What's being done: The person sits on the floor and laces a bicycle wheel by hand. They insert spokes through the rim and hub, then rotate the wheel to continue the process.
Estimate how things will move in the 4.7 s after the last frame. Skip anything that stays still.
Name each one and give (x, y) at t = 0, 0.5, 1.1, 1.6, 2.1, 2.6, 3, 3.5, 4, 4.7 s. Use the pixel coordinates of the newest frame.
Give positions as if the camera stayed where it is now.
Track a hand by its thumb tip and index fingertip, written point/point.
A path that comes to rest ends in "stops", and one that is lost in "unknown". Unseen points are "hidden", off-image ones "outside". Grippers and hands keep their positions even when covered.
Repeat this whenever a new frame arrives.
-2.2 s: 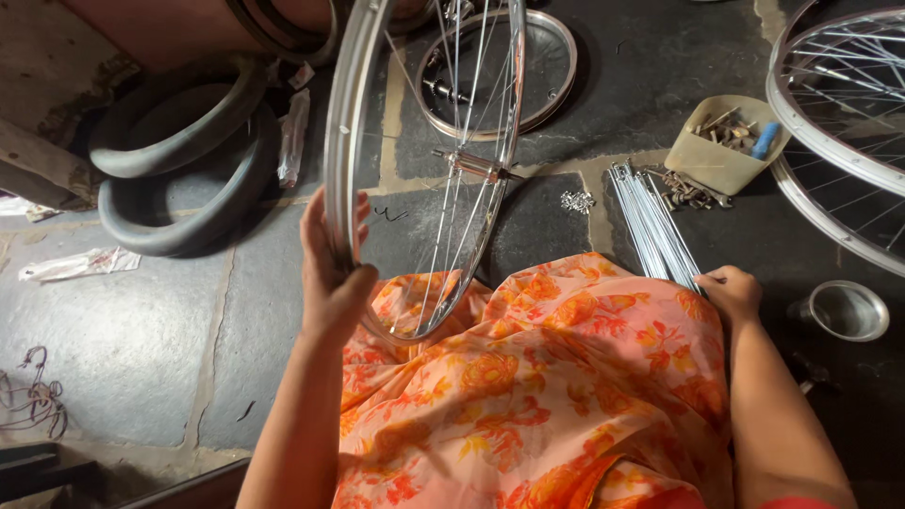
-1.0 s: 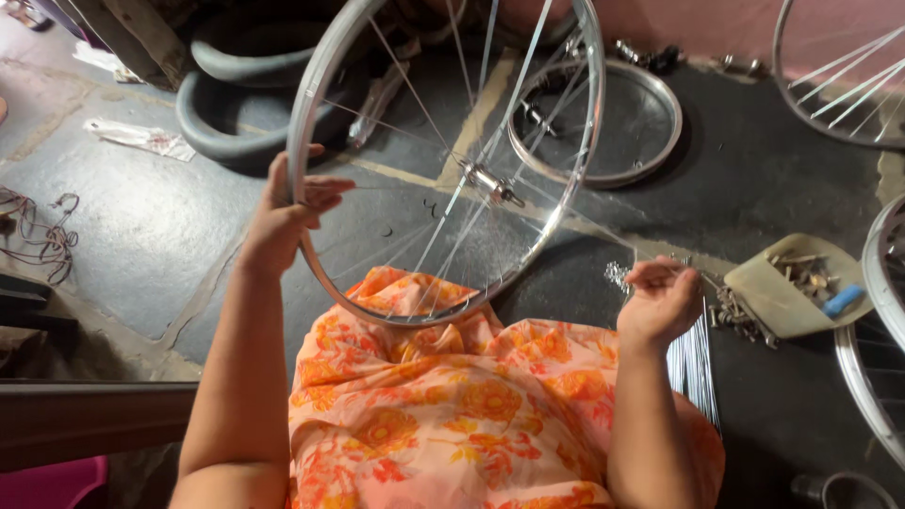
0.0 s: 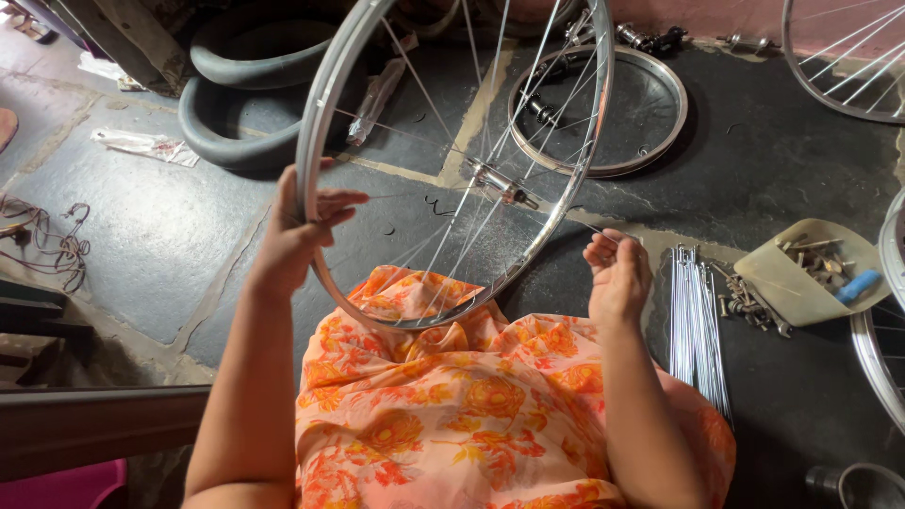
silver spoked bicycle wheel: (458, 158) (468, 174) (483, 198) (481, 198) (472, 193) (505, 191) (495, 186) (486, 181) (467, 178) (471, 176)
thin metal spoke: (591, 228) (554, 207) (563, 229) (593, 239) (594, 233) (534, 209) (480, 187) (439, 174) (417, 170) hidden
left hand: (324, 242)/(326, 161) (370, 284)/(362, 207) (393, 307)/(391, 239) (389, 300)/(380, 230) (384, 296)/(371, 227) (379, 292)/(389, 226) (446, 163)/(453, 159) (382, 131)/(383, 118) (428, 123)/(390, 120) (402, 152)/(414, 130)
right hand: (633, 244)/(616, 236) (599, 223)/(591, 222) (622, 230)/(610, 234) (647, 254)/(632, 256) (676, 233)/(662, 237) (545, 218)/(568, 212) (532, 217)/(569, 206) (524, 211)/(555, 194) (512, 206)/(533, 187) (516, 206)/(537, 186)

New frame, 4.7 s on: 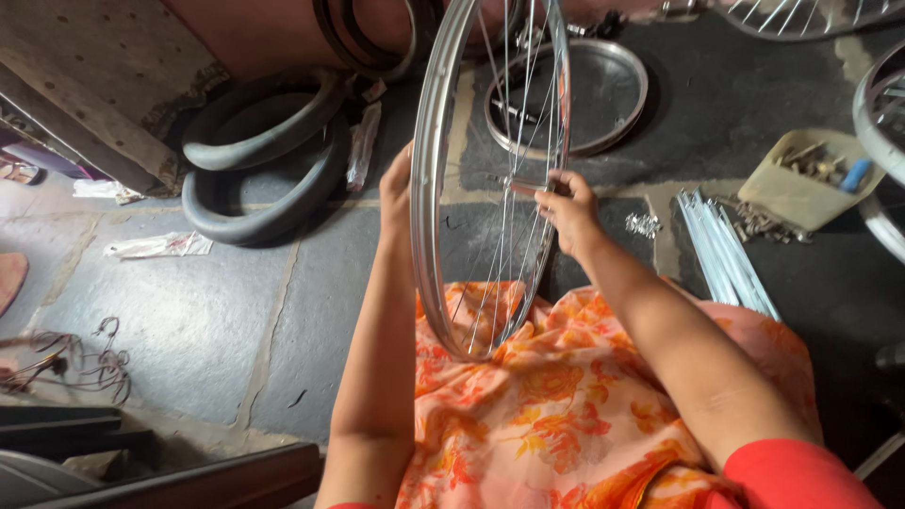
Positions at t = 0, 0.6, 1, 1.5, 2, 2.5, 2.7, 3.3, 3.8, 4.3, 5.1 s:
silver spoked bicycle wheel: (492, 173) (485, 179) (490, 158) (484, 142) (495, 147) (556, 164) (566, 169) (551, 178) (532, 189) stops
small metal spoke nipple: hidden hidden hidden hidden hidden hidden hidden hidden (688, 284) (602, 267) (599, 264)
left hand: (435, 163)/(439, 143) (452, 265)/(451, 234) (456, 255)/(455, 221) (453, 250)/(453, 216) (466, 240)/(471, 206) (591, 222)/(590, 202) (602, 240)/(616, 227) (603, 266)/(612, 262) (591, 259)/(598, 256) (593, 256)/(600, 251) (590, 254)/(603, 244)
right hand: (535, 190)/(547, 168) (573, 183)/(574, 170) (662, 243)/(661, 237) (642, 237)/(653, 239) (646, 222)/(647, 223) (594, 339)/(590, 333) (593, 354)/(586, 349) (608, 378)/(600, 370) (700, 297)/(695, 282) (616, 278)/(604, 264) (608, 282)/(597, 267)

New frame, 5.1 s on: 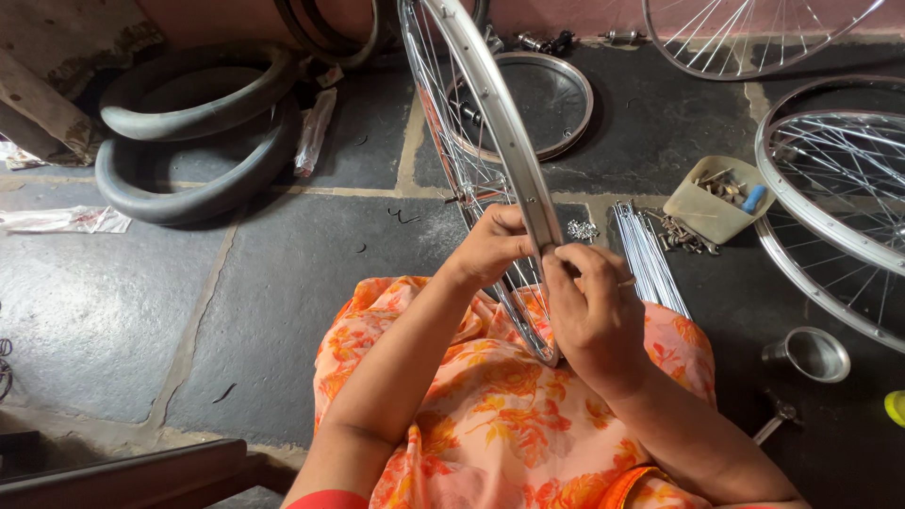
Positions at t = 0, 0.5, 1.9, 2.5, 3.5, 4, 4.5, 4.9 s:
silver spoked bicycle wheel: (484, 177) (489, 178) (490, 180) (482, 180) (488, 180) (493, 179) (492, 191) (487, 198)
left hand: (538, 246)/(550, 237) (540, 243)/(552, 243) (545, 244)/(557, 237) (541, 248)/(559, 242) (541, 239)/(552, 236) (541, 250)/(553, 231) (540, 248)/(556, 235) (577, 301)/(552, 227)
right hand: (554, 268)/(546, 252) (571, 307)/(590, 275) (517, 251)/(552, 191) (515, 273)/(539, 209) (570, 267)/(574, 246) (563, 260)/(555, 245) (547, 266)/(548, 247) (524, 66)/(513, 51)

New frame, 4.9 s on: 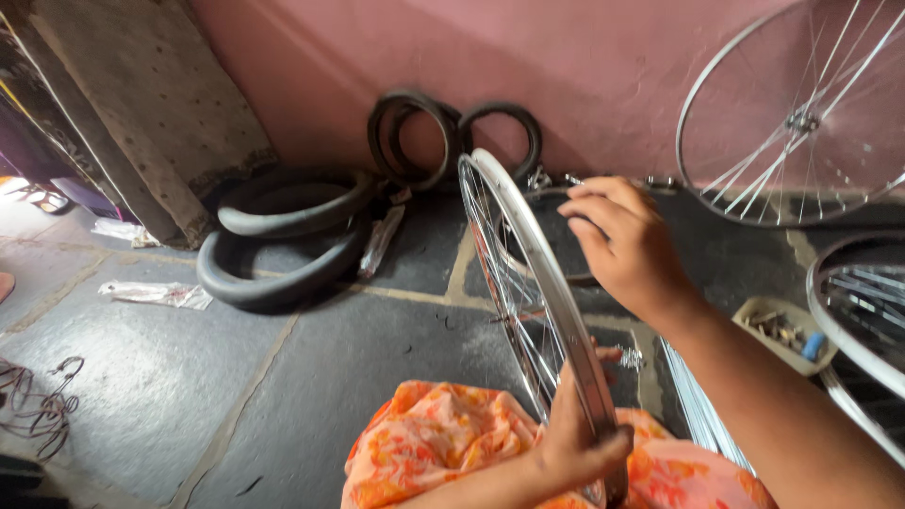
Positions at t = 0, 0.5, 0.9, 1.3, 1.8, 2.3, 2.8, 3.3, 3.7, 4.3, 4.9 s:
silver spoked bicycle wheel: (540, 318) (546, 310) (548, 309) (549, 309) (552, 308) (544, 314) (525, 283) (534, 276) (515, 273) (516, 280) (517, 288)
thin metal spoke: hidden hidden hidden hidden hidden hidden hidden hidden hidden (735, 396) (758, 364)
left hand: (627, 431)/(601, 353) (628, 418)/(624, 404) (635, 427)/(627, 396) (626, 422)/(624, 398) (625, 432)/(617, 393) (630, 462)/(618, 396) (526, 396)/(533, 329) (481, 385)/(487, 337) (491, 431)/(471, 380) (450, 371)/(459, 312) (424, 377)/(432, 317)
right hand: (579, 220)/(571, 210) (552, 197)/(534, 194) (556, 206)/(536, 203) (552, 213)/(534, 208) (545, 162)/(515, 164) (532, 166)/(501, 167) (644, 292)/(625, 264) (708, 445)/(732, 428) (718, 458)/(740, 453) (741, 443)/(756, 448) (751, 365)/(762, 353)

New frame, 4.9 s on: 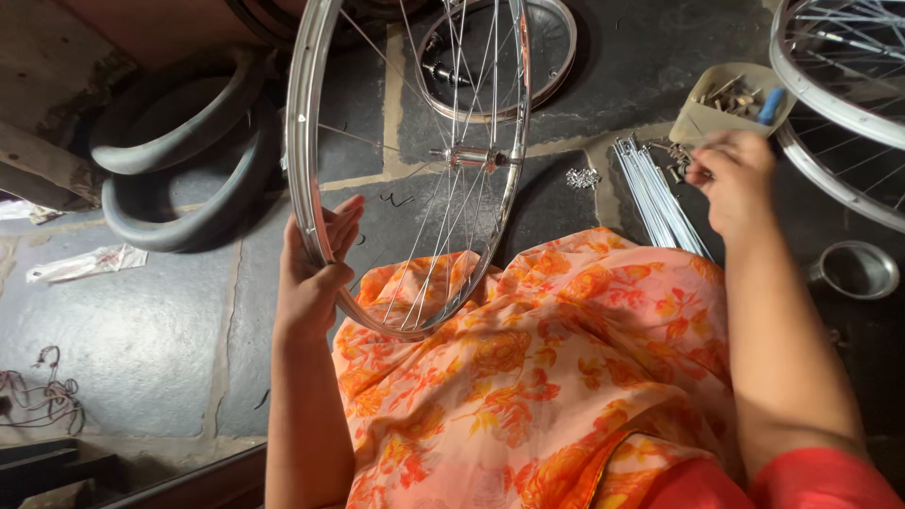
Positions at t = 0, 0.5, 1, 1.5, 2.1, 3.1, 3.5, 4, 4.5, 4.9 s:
silver spoked bicycle wheel: (417, 148) (412, 132) (407, 125) (388, 124) (399, 123) (405, 127) (408, 129) (408, 126) (423, 127) (404, 142)
thin metal spoke: (707, 148) (667, 176) (659, 175) (651, 106) (577, 133) (588, 143) (579, 144) (578, 146) (545, 141) (507, 136)
left hand: (345, 280)/(328, 215) (348, 274)/(329, 214) (335, 271)/(318, 214) (303, 247)/(282, 186) (319, 254)/(297, 191) (324, 257)/(303, 194) (327, 260)/(307, 196) (330, 258)/(309, 195) (350, 265)/(334, 199) (372, 271)/(344, 198)
right hand: (699, 153)/(711, 135) (698, 185)/(691, 181) (663, 169)/(662, 174) (649, 120)/(642, 114) (592, 139)/(573, 134) (596, 137)/(586, 140) (604, 135)/(594, 141) (596, 138)/(584, 145) (546, 130)/(545, 136) (483, 146)/(492, 138)

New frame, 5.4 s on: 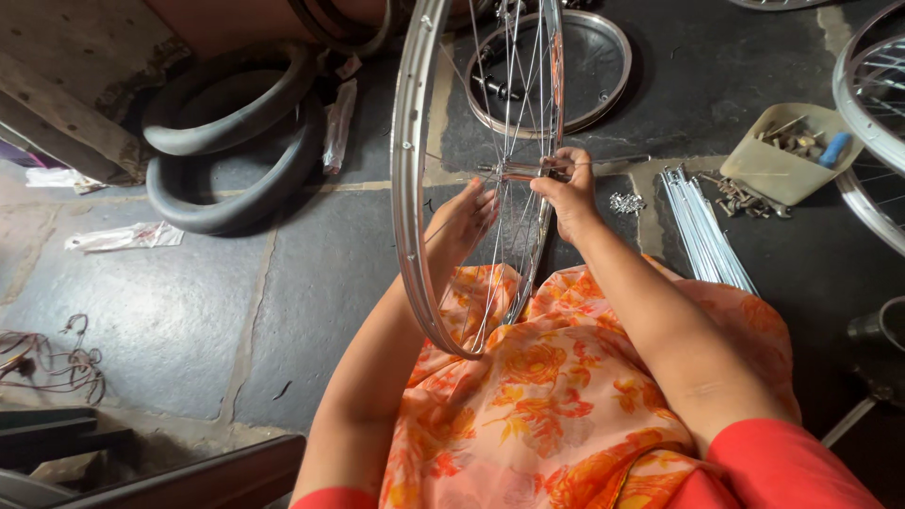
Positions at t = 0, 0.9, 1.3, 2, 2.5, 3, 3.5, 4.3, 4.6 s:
silver spoked bicycle wheel: (478, 164) (481, 164) (483, 163) (478, 170) (485, 169) (487, 149) (473, 118) (503, 135) (522, 123)
thin metal spoke: (488, 181) (444, 174) (448, 188) hidden hidden hidden hidden hidden hidden
left hand: (477, 175)/(488, 185) (378, 168)/(383, 169) (417, 178)/(402, 181) (426, 177)/(434, 161) (441, 304)/(445, 270) (458, 280)/(456, 249) (449, 244)/(453, 207) (504, 219)/(504, 190) (576, 219)/(564, 202)
right hand: (530, 177)/(556, 145) (532, 180)/(544, 154) (532, 181)/(544, 156) (525, 183)/(537, 157) (530, 180)/(542, 153) (653, 215)/(660, 200) (630, 213)/(640, 210) (597, 242)/(592, 243) (559, 319)/(559, 310)

